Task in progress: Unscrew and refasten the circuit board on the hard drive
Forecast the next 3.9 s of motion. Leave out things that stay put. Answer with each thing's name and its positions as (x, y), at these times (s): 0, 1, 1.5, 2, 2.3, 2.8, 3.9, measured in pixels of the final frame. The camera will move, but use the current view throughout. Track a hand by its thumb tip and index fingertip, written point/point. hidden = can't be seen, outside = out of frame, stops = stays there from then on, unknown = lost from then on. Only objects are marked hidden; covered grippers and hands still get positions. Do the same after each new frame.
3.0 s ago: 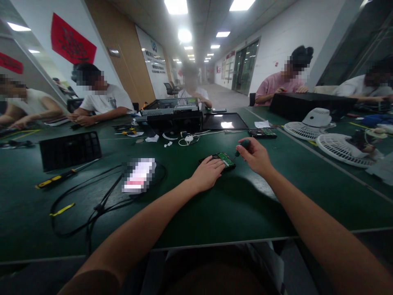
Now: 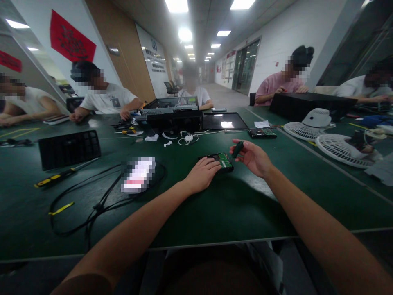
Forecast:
right hand: (244, 143)/(235, 141) (245, 142)/(240, 143) (247, 139)/(238, 143) (245, 142)/(240, 145) (245, 143)/(237, 143) (247, 143)/(241, 146) (248, 144)/(240, 146)

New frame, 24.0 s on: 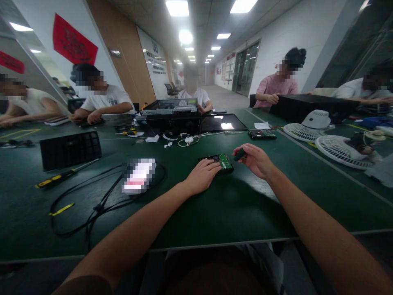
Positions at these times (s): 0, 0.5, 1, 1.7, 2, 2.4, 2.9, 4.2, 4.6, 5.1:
right hand: (243, 148)/(241, 150) (246, 144)/(239, 148) (246, 145)/(238, 145) (245, 145)/(241, 146) (247, 142)/(239, 142) (246, 143)/(242, 144) (248, 142)/(240, 146) (247, 142)/(238, 147) (246, 143)/(241, 149) (236, 152)/(237, 148)

